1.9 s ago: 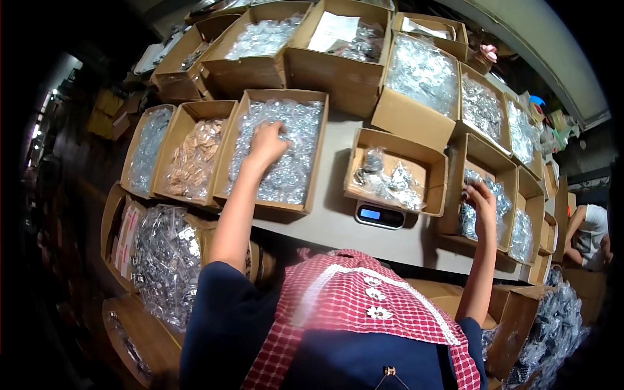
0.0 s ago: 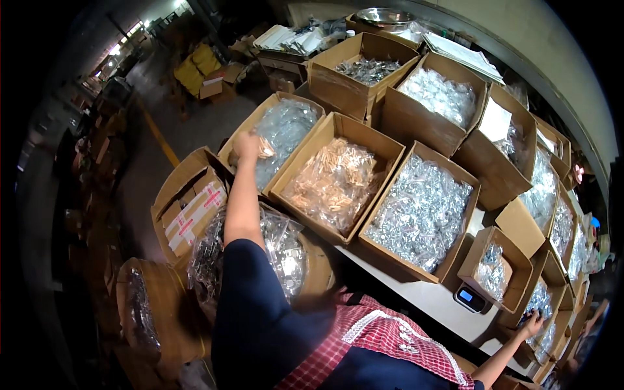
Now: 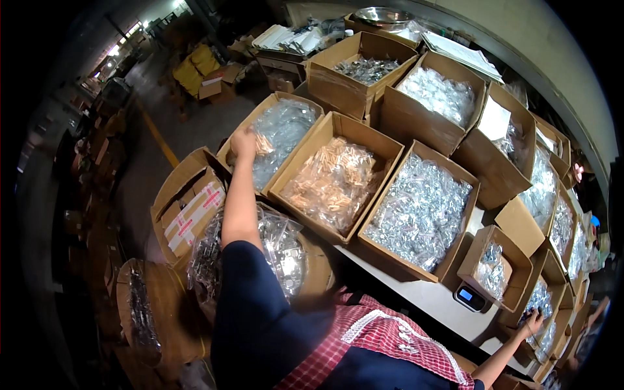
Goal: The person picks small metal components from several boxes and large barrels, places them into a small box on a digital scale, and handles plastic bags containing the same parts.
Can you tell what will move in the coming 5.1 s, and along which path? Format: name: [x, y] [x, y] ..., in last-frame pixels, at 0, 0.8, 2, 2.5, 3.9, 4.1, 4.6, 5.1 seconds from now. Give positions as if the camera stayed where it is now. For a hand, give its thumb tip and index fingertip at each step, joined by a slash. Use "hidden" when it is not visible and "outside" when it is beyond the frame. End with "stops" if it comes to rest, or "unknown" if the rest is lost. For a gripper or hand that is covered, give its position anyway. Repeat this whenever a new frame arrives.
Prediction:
bunch of small bags of wooden dowels and screws: [262, 144] [472, 239] hidden hidden hidden hidden hidden hidden
clear bag of metal hinges: hidden hidden hidden hidden hidden hidden [122, 319] [303, 366]
left hand: [253, 127]/[249, 124] [483, 218]/[481, 233] [158, 313]/[158, 305] [159, 307]/[152, 300] [152, 325]/[148, 331] [150, 326]/[148, 330] [114, 318]/[119, 320] [266, 377]/[253, 375]
right hand: [538, 310]/[540, 307] [534, 304]/[536, 301] [334, 293]/[331, 282] [357, 306]/[356, 302] [359, 321]/[360, 318] [370, 329]/[372, 324] [394, 336]/[394, 335] [398, 357]/[387, 336]

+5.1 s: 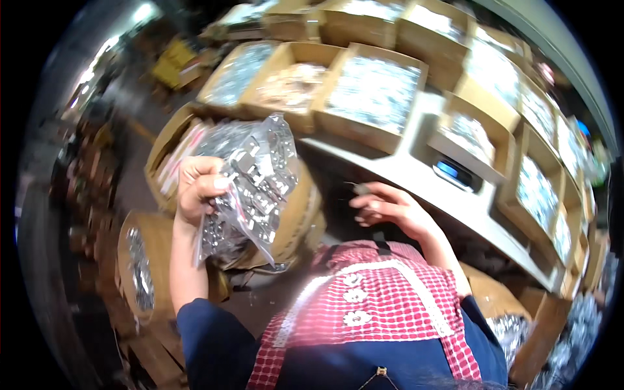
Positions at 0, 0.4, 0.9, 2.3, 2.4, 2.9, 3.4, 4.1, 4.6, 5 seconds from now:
small shallow cardboard box: [473, 139] [473, 139] [473, 139] [473, 139] [473, 139] [473, 139] [473, 139] [473, 139] [477, 138] [563, 159]
clear bag of metal hinges: [257, 175] [445, 188] [504, 136] hidden hidden hidden hidden hidden hidden hidden
clear bag of metal hinges: [219, 234] [379, 198] [396, 152] [473, 141] [473, 141] [473, 141] [473, 141] [473, 141] [480, 140] [562, 158]
left hand: [218, 181]/[210, 195] [426, 143]/[416, 157] [429, 85]/[426, 101] [398, 91]/[395, 79] [384, 104]/[385, 93] [390, 109]/[394, 105] [408, 108]/[412, 99] [429, 110]/[420, 93] [432, 123]/[430, 108] [488, 82]/[484, 84]
right hand: [376, 205]/[362, 191] [471, 201]/[450, 177] [488, 153]/[499, 143] [538, 185]/[543, 179] [539, 197]/[543, 192] [543, 189]/[544, 183] [534, 162]/[532, 157] [523, 155]/[519, 153] [512, 168]/[504, 169] [571, 210]/[563, 197]

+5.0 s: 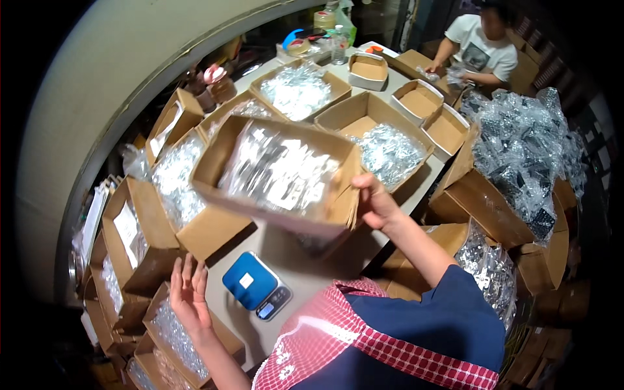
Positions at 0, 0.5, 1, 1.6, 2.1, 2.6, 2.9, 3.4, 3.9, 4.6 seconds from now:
small shallow cardboard box: [278, 175] [436, 82] [438, 87] [447, 67] [272, 152] [236, 282] [241, 285] stops
clear bag of metal hinges: [278, 173] [435, 81] hidden hidden hidden hidden hidden hidden hidden hidden
small bag of metal hooks: hidden hidden hidden hidden hidden hidden hidden hidden [88, 297] [107, 245]
left hand: [174, 274]/[181, 258] [177, 332]/[171, 333] [193, 334]/[186, 334] [190, 334]/[185, 336] [195, 331]/[187, 331] [164, 359]/[157, 358] [118, 351]/[111, 351] [120, 315]/[115, 317] [80, 305]/[81, 300] [99, 243]/[102, 244]
right hand: [354, 180]/[334, 175] [445, 92]/[460, 94] [434, 94]/[460, 91] [448, 77]/[475, 70] [359, 131]/[346, 114] [261, 243]/[262, 224] [273, 203]/[267, 184] [364, 201]/[361, 190] [358, 201]/[358, 190] [353, 207]/[355, 194]

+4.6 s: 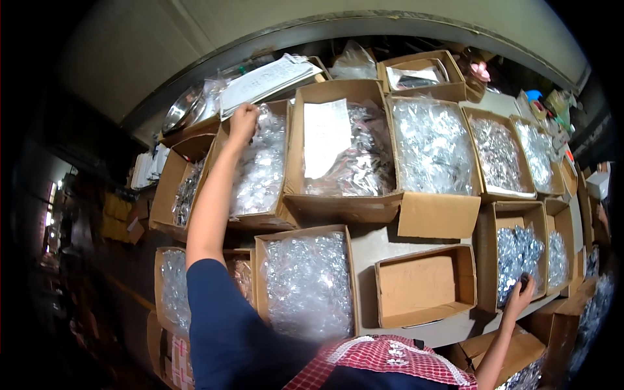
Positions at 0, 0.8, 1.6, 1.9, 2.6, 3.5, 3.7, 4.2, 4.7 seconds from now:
small bag of metal hooks: [255, 119] hidden hidden [403, 271] stops
small bag of white plastic parts: [263, 122] hidden [425, 273] [425, 273] [425, 273] hidden hidden hidden hidden
small bag of metal pins: hidden [348, 143] [443, 281] [443, 281] [443, 281] hidden hidden hidden hidden
small bag of silver fittings: hidden hidden hidden hidden [466, 151] [449, 280] [447, 288] [488, 270] [473, 306]
small bag of bright metal parts: hidden hidden hidden hidden hidden [535, 180] [528, 179] [525, 207] [462, 278]
left hand: [258, 110]/[259, 113] [347, 146]/[354, 138] [453, 241]/[446, 242] [450, 170]/[444, 161] [472, 149]/[470, 145] [457, 301]/[454, 291] [461, 296]/[456, 288] [496, 256]/[485, 246] [478, 291]/[478, 281]
right hand: [521, 283]/[527, 275] [518, 282]/[522, 273] [518, 284]/[522, 274] [518, 283]/[522, 274] [515, 287]/[519, 277] [533, 180]/[536, 176] [526, 181]/[526, 177] [547, 205]/[539, 198] [548, 233]/[548, 229]

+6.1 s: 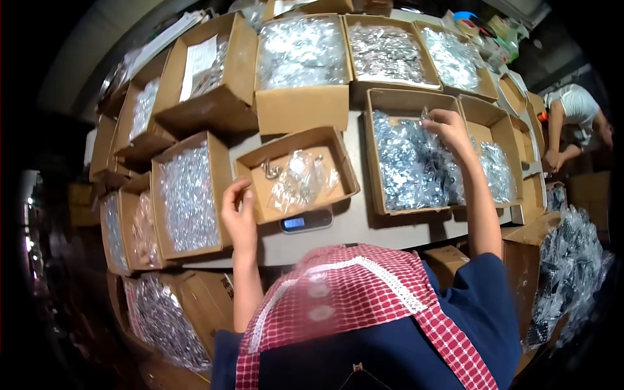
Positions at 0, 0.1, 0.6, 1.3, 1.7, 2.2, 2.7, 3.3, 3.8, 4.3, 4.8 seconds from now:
small bag of bluish metal parts: [423, 125] [411, 125] [302, 171] [302, 171] [302, 171] [302, 171] [302, 171] [302, 171] [302, 171] hidden hidden
bunch of small bags of screws and wooden dowels: hidden hidden hidden [182, 210] [142, 234] [145, 227] [111, 248] [108, 245] [126, 223] [285, 189] hidden
left hand: [250, 195]/[249, 184] [230, 213]/[228, 203] [197, 227]/[186, 218] [175, 198]/[177, 199] [140, 205]/[142, 206] [153, 224]/[145, 216] [105, 240]/[110, 240] [105, 240]/[110, 238] [139, 212]/[146, 216] [234, 185]/[239, 172] [157, 333]/[155, 328]
right hand: [424, 122]/[426, 122] [409, 110]/[407, 114] [318, 126]/[321, 117] [413, 162]/[413, 152] [418, 162]/[416, 152] [424, 161]/[424, 152] [430, 161]/[430, 152] [436, 165]/[437, 157] [412, 161]/[412, 154] [417, 151]/[419, 139] [430, 146]/[431, 136]

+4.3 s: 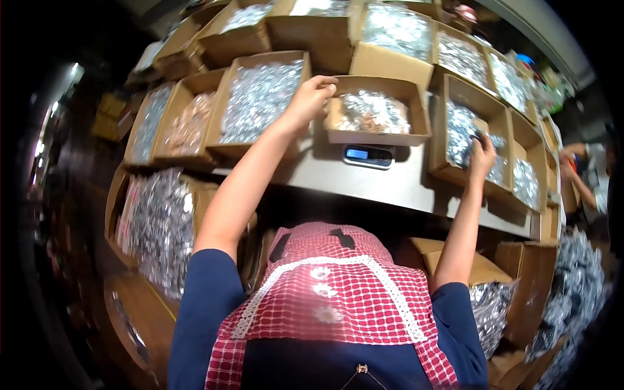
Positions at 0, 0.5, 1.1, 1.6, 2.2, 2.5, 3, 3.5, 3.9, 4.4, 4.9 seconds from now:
clear bag of metal hinges: hidden hidden hidden hidden [120, 301] [108, 299] [94, 291] [282, 171] [394, 135] [377, 99] [377, 99]
clear bag of metal hinges: hidden hidden hidden hidden hidden hidden hidden [258, 217] [320, 177] [287, 127] [321, 109]
left hand: [335, 86]/[338, 84] [146, 230]/[146, 223] [125, 316]/[122, 319] [126, 302]/[113, 306] [120, 299]/[111, 298] [107, 307]/[104, 314] [91, 298]/[95, 280] [248, 166]/[263, 150] [316, 156]/[323, 147] [265, 109]/[273, 111] [288, 113]/[301, 111]
right hand: [476, 138]/[479, 131] [484, 143]/[486, 135] [336, 216]/[343, 203] [302, 209]/[311, 195] [331, 247]/[344, 235] [329, 244]/[343, 232] [343, 223]/[351, 213] [326, 190]/[305, 159] [426, 126]/[400, 117] [370, 125]/[370, 106] [362, 121]/[356, 120]

